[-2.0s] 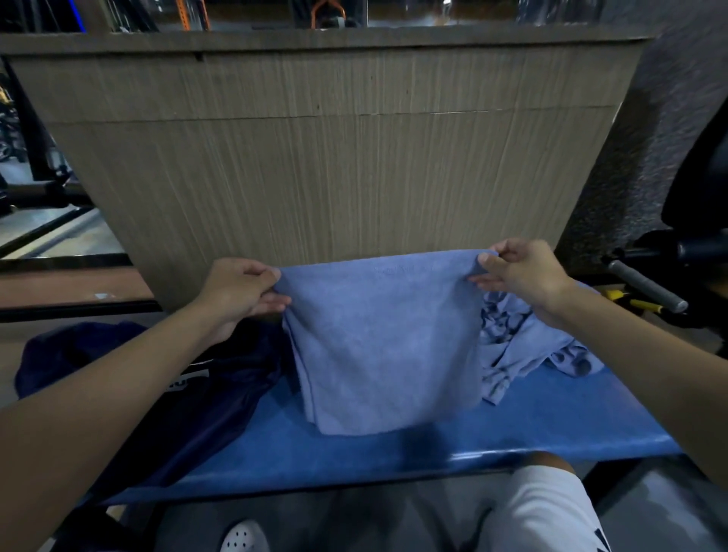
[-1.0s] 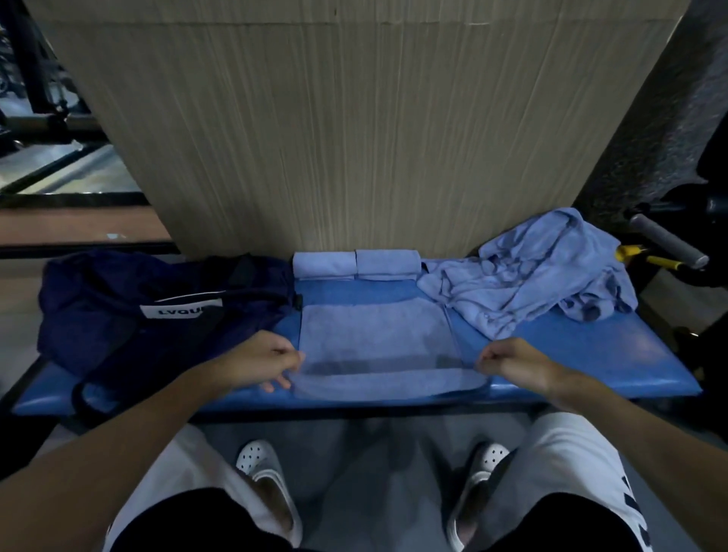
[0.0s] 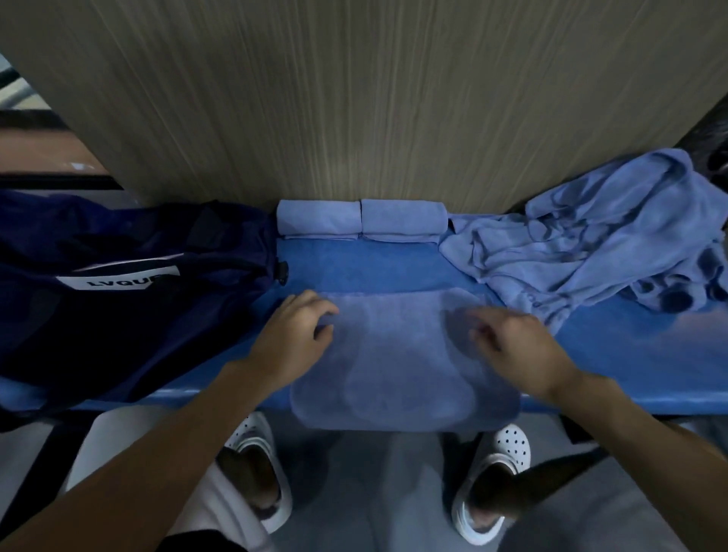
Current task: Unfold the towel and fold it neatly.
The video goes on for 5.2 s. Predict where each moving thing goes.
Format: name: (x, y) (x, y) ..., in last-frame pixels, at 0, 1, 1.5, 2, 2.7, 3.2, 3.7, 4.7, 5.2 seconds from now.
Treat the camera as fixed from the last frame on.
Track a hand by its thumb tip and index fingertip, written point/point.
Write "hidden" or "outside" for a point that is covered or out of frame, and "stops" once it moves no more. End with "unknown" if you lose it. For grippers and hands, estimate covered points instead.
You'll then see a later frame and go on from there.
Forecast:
light blue towel: (400, 360) (404, 358) (405, 357) (416, 358) (417, 358) (423, 355) (452, 346) (543, 334) (525, 304)
left hand: (324, 328)/(332, 312) (339, 315)/(332, 306) (334, 315)/(328, 308) (329, 315)/(337, 302) (329, 311)/(338, 304) (338, 306)/(335, 302) (342, 280)/(332, 277) (301, 174)/(274, 158) (285, 142)/(309, 156)
right hand: (475, 332)/(463, 315) (483, 306)/(494, 315) (491, 293)/(507, 313) (504, 297)/(512, 307) (503, 298)/(511, 304) (524, 285)/(517, 300) (595, 254)/(598, 277) outside outside

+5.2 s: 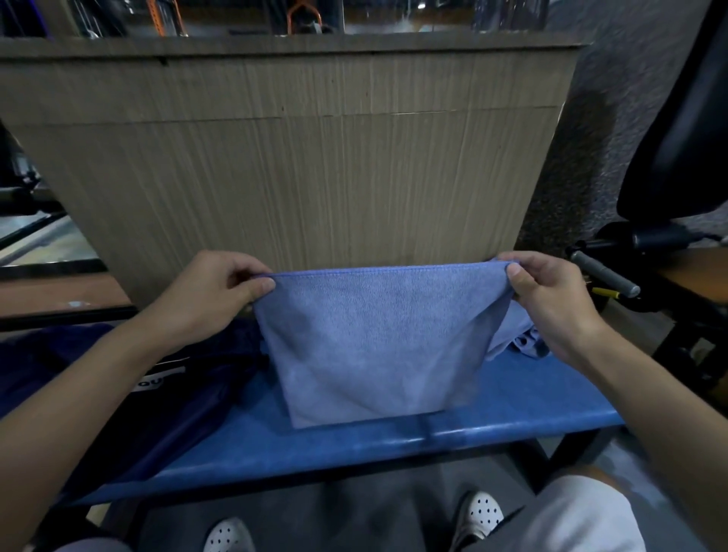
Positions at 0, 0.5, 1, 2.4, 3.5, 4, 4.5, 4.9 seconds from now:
light blue towel: (384, 341) (376, 342) (378, 340) (356, 394) (361, 404) (363, 402) (361, 400) (361, 397)
left hand: (269, 282)/(279, 288) (275, 279)/(278, 268) (264, 284)/(268, 280) (263, 423)/(266, 424) (283, 375)/(281, 384) (288, 373)/(293, 378) (285, 375)/(289, 379) (312, 375)/(314, 364)
right hand: (508, 265)/(494, 263) (504, 269)/(495, 268) (502, 270)/(503, 279) (455, 409)/(456, 416) (430, 361)/(428, 365) (428, 360)/(428, 365) (427, 355)/(427, 362) (406, 356)/(408, 352)

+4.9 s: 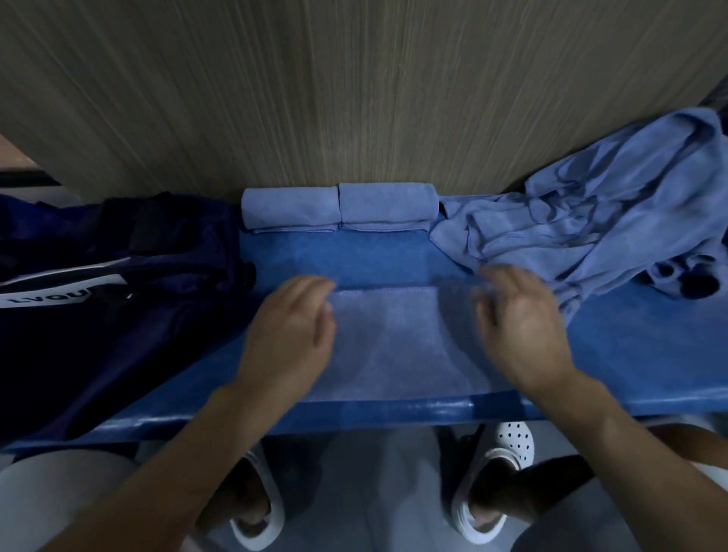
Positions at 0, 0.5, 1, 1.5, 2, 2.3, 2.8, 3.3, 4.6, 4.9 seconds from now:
light blue towel: (400, 344) (401, 343) (404, 343) (395, 345) (373, 356) (362, 363) (371, 361) (371, 355) (370, 368) (369, 370)
left hand: (323, 307)/(326, 285) (360, 358)/(354, 308) (390, 369)/(385, 305) (350, 376)/(332, 322) (341, 370)/(331, 350) (340, 339)/(331, 342) (338, 288)/(311, 288) (327, 275)/(315, 275) (318, 311)/(331, 305) (319, 310)/(332, 306)
right hand: (481, 287)/(481, 276) (452, 338)/(454, 291) (428, 356)/(430, 324) (458, 355)/(472, 342) (421, 337)/(423, 310) (396, 328)/(401, 294) (403, 280)/(422, 269) (399, 277)/(408, 278) (420, 308)/(403, 292) (423, 311)/(409, 299)

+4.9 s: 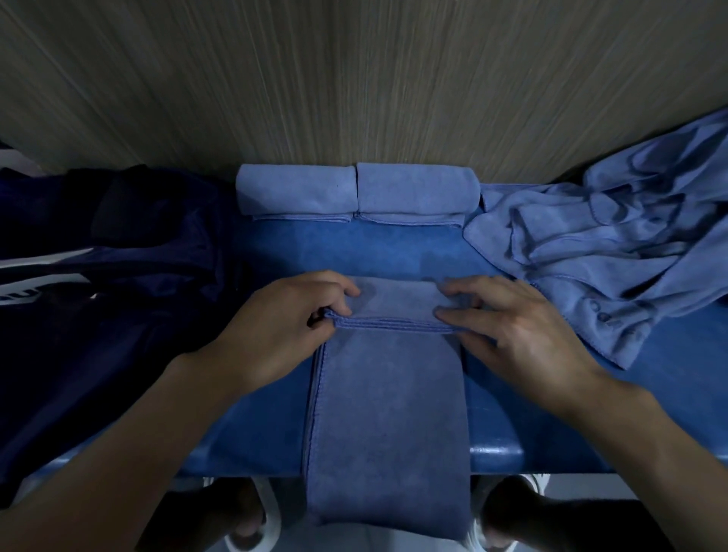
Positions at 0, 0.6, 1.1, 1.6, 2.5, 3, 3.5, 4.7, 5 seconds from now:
light blue towel: (389, 404) (390, 403) (390, 401) (394, 370) (394, 390) (397, 328) (397, 353) (371, 270) (330, 238)
left hand: (327, 323)/(345, 321) (360, 320)/(345, 324) (363, 329)/(359, 269) (358, 310)/(362, 267) (369, 352)/(369, 314) (374, 333)/(373, 280) (375, 333)/(389, 304) (360, 310)/(359, 268) (332, 296)/(332, 240)
right hand: (456, 330)/(440, 314) (441, 322)/(451, 330) (431, 344)/(456, 310) (440, 314)/(452, 293) (434, 366)/(428, 284) (435, 327)/(438, 290) (430, 345)/(456, 352) (394, 304)/(407, 258) (359, 261)/(382, 221)

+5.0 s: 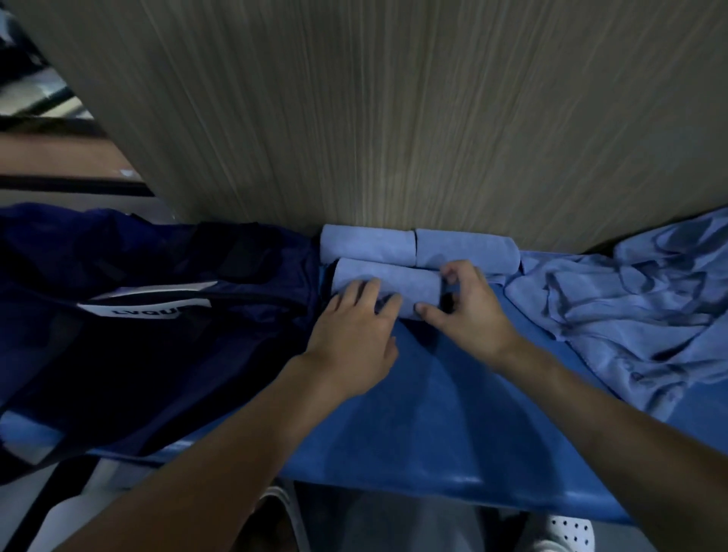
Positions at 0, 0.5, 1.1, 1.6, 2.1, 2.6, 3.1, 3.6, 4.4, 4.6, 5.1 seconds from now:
light blue towel: (389, 287) (368, 279) (342, 277) stops
light blue towel with printed lettering: hidden hidden outside outside outside (704, 378) (579, 434) (621, 443) (597, 373) (595, 400) (602, 403)
left hand: (395, 335)/(397, 289) (383, 321)/(370, 288) (587, 281)/(565, 268) outside outside (684, 356)/(627, 355) (507, 392)/(481, 406) (451, 278)/(439, 316) (339, 35)/(358, 137) (325, 91)/(361, 177) (363, 268)/(418, 229)
right hand: (417, 308)/(437, 277) (399, 299)/(409, 268) (691, 296)/(690, 272) outside outside (701, 350)/(703, 284) (574, 401)/(578, 398) (696, 348)/(667, 320) outside outside outside

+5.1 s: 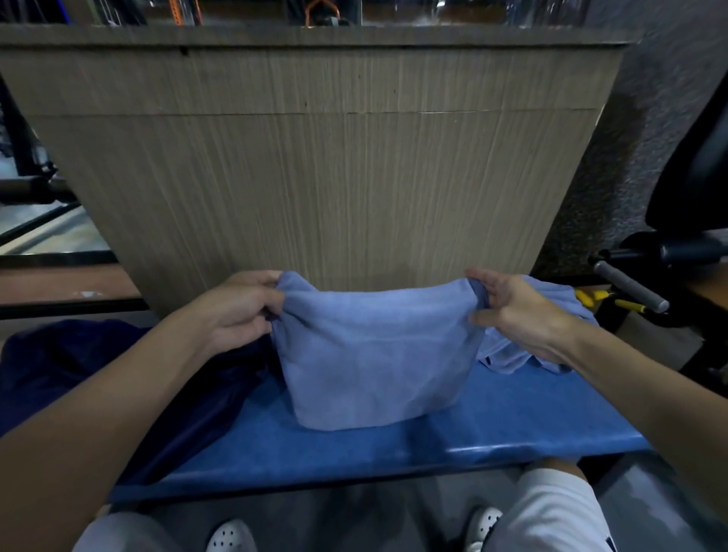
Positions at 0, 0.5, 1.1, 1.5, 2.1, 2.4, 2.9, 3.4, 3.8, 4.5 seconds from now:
light blue towel with printed lettering: (375, 353) (381, 339) (386, 347) (388, 343) (382, 340) (390, 337) (390, 314) (398, 346) (385, 293) (383, 411)
left hand: (285, 317)/(307, 300) (286, 270)/(286, 287) (281, 280)/(282, 259) (296, 289)/(297, 257) (285, 272)/(283, 271) (286, 278)/(285, 259) (275, 248)/(276, 252) (287, 274)/(291, 282) (279, 242)/(284, 243) (298, 434)/(297, 445)
right hand: (471, 321)/(471, 293) (474, 276)/(481, 271) (486, 269)/(485, 250) (496, 266)/(502, 264) (490, 279)/(490, 269) (499, 275)/(495, 277) (516, 249)/(519, 263) (513, 254)/(510, 268) (506, 243)/(502, 252) (490, 431)/(491, 440)

